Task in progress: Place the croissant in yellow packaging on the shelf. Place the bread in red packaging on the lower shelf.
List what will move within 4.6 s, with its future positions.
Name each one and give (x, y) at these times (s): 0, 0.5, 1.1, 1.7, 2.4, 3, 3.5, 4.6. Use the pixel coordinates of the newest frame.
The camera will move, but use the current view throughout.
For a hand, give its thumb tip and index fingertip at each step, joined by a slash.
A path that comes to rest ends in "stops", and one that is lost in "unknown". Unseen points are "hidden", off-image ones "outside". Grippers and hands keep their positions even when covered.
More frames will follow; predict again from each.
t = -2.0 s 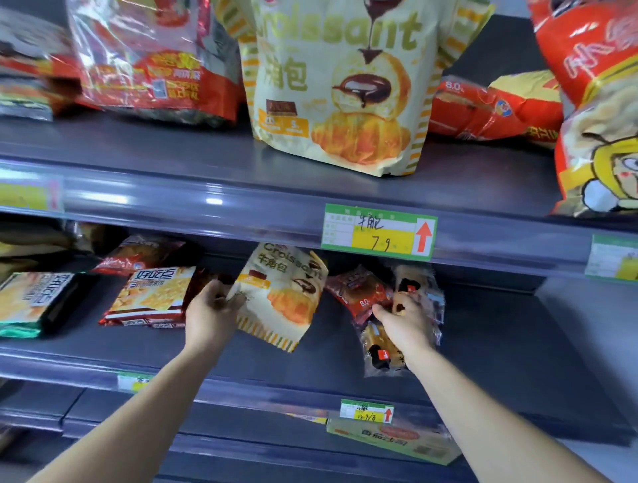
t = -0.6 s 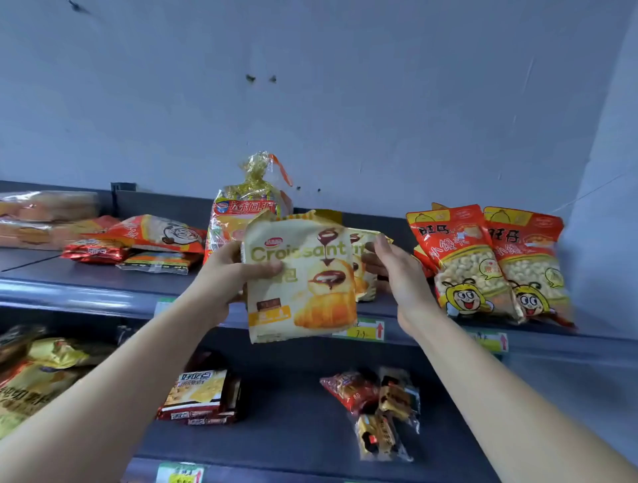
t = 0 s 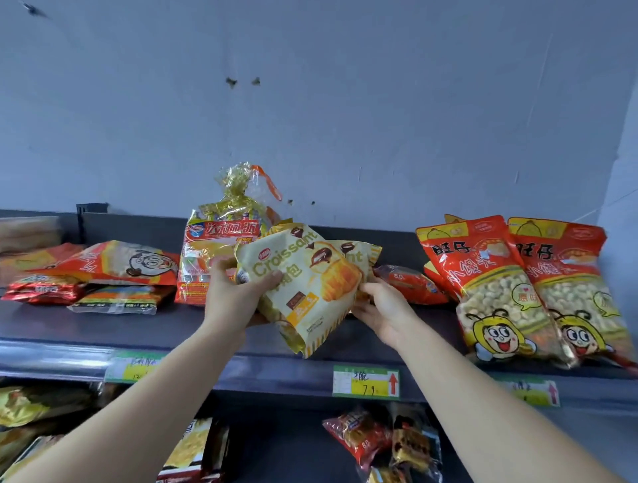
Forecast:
yellow croissant bag: (304, 287) (323, 282) (341, 286) (341, 286) (331, 319) (330, 298) (331, 324) (343, 262)
red bean bread packet: (411, 285) (395, 279) (390, 244) (383, 196) (361, 217) (312, 209) (318, 267) (341, 332)
left hand: (284, 275)/(250, 259) (312, 272)/(264, 229) (322, 276)/(303, 235) (320, 279)/(296, 229) (367, 221)/(348, 211) (306, 207)/(294, 195) (303, 268)/(300, 253) (303, 302)/(292, 293)
right hand: (358, 290)/(355, 274) (395, 290)/(393, 278) (388, 262)/(388, 270) (386, 192)/(388, 192) (352, 286)/(337, 274) (338, 284)/(352, 239) (356, 280)/(360, 248) (375, 286)/(379, 288)

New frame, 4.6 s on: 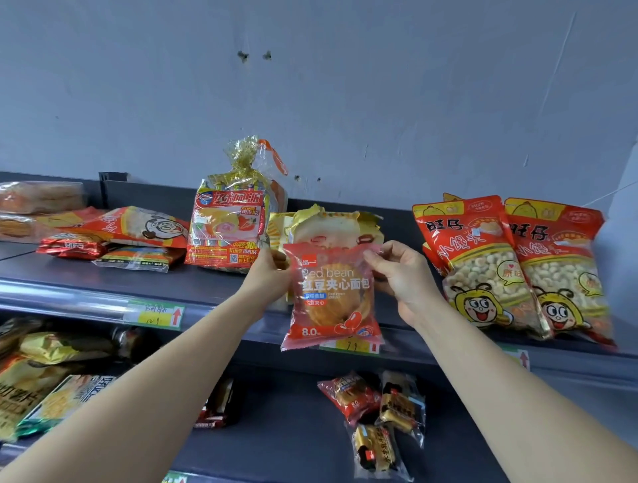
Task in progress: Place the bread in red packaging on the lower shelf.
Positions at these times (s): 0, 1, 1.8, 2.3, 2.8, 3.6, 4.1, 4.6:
yellow croissant bag: (334, 229) (328, 241) (337, 251) (342, 256) stops
red bean bread packet: (332, 296) (347, 293) (343, 328) (296, 433) (311, 445) (333, 433) (313, 437) (317, 435)
left hand: (297, 266)/(288, 258) (293, 236)/(300, 204) (300, 261)/(274, 222) (268, 317)/(269, 325) (279, 441)/(259, 408) (310, 452)/(313, 449) (207, 404)/(194, 387) (194, 387)/(175, 388)
right hand: (363, 253)/(366, 254) (372, 248)/(377, 250) (363, 276)/(368, 278) (314, 365)/(321, 361) (335, 402)/(335, 405) (356, 419)/(353, 407) (313, 405)/(313, 400) (255, 404)/(256, 397)

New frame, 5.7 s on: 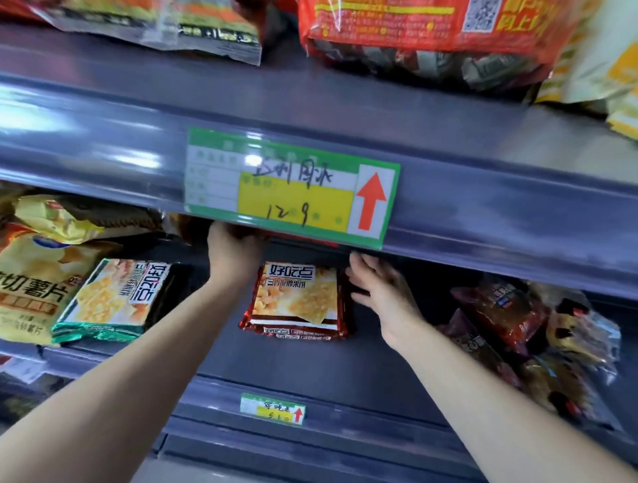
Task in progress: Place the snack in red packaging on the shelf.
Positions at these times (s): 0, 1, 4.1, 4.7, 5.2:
red bean bread packet: (284, 237) (604, 375) hidden hidden hidden
left hand: (260, 227)/(267, 210) (556, 389)/(556, 373) outside unknown
right hand: (348, 260)/(349, 258) (592, 366)/(586, 342) outside outside unknown

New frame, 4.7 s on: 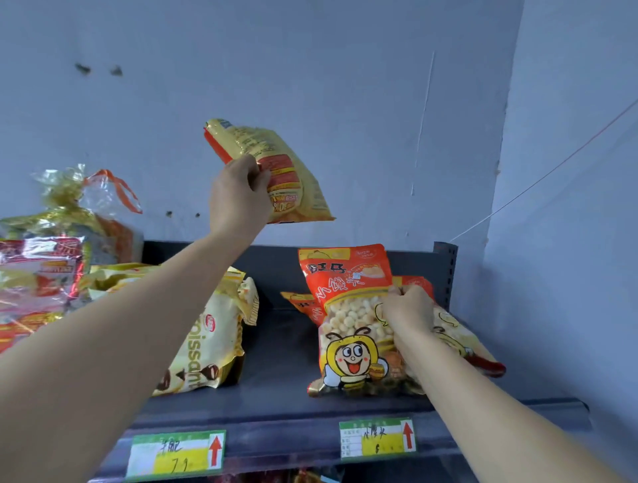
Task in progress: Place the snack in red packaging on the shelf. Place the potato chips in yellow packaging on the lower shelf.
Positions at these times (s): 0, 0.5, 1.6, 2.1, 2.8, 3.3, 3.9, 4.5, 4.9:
yellow potato chip bag: (271, 174) (287, 204) outside hidden hidden hidden hidden hidden hidden
red Wangzai snack bag with bee cartoon: (354, 319) (334, 331) (334, 331) hidden hidden hidden hidden hidden hidden
left hand: (259, 169)/(257, 181) (251, 200)/(251, 216) outside unknown
right hand: (395, 286)/(394, 294) (375, 225)/(341, 249) outside unknown

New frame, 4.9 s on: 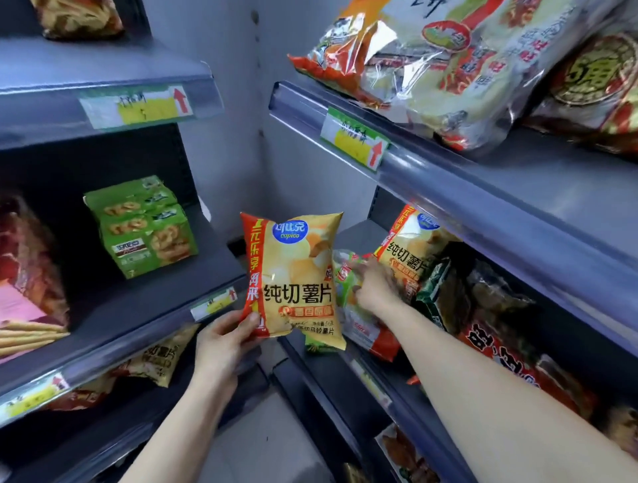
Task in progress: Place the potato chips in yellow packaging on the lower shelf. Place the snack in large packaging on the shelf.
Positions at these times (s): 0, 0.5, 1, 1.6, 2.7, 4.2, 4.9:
yellow potato chip bag: (294, 279) (291, 266) (282, 264) (345, 270) (330, 281) hidden hidden
large green-label pie bag with gold top: (361, 309) (363, 311) (364, 263) (432, 277) (463, 394) hidden hidden
left hand: (258, 313)/(260, 310) (252, 296)/(256, 290) (243, 290)/(246, 287) (320, 292)/(313, 269) (422, 370)/(404, 372) unknown
right hand: (359, 286)/(353, 262) (357, 278)/(365, 270) (398, 243)/(398, 245) (473, 265)/(467, 268) (539, 390)/(535, 396) unknown

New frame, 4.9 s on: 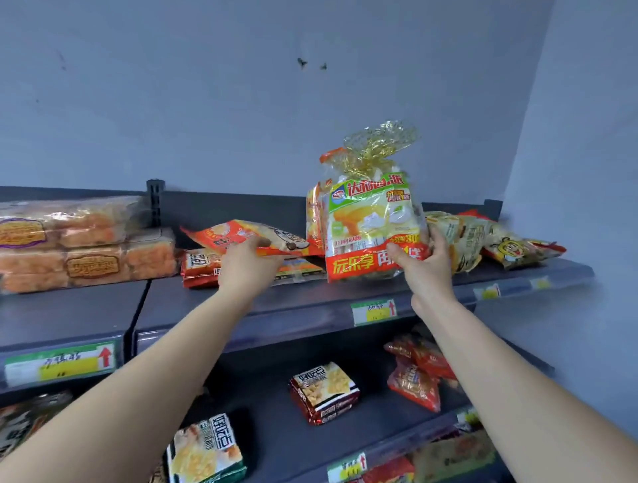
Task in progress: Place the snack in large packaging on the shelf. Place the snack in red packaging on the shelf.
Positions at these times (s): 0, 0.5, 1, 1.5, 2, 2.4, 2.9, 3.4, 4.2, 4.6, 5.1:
large green-label pie bag with gold top: (374, 221) (372, 235) stops
red Wangzai snack bag with cow cartoon: (254, 238) (257, 239) (247, 183) (270, 221) (370, 215) (483, 234) (551, 220) (513, 233) (505, 231) (512, 237) (533, 239)
left hand: (279, 253)/(267, 240) (220, 238)/(206, 238) (216, 165)/(216, 162) (231, 139)/(229, 142) (356, 218)/(349, 214) (472, 242)/(457, 247) (533, 219)/(528, 223) (529, 259)/(496, 226) (504, 263)/(483, 230) (515, 269)/(491, 241) (511, 269)/(488, 261)
right hand: (388, 243)/(426, 221) (389, 258)/(401, 239) (368, 231)/(393, 205) (323, 238)/(318, 233) (421, 232)/(416, 227) (531, 249)/(529, 245) (587, 247)/(595, 237) (523, 255)/(533, 237) (512, 256)/(524, 234) (514, 263)/(522, 241) (503, 262)/(502, 245)

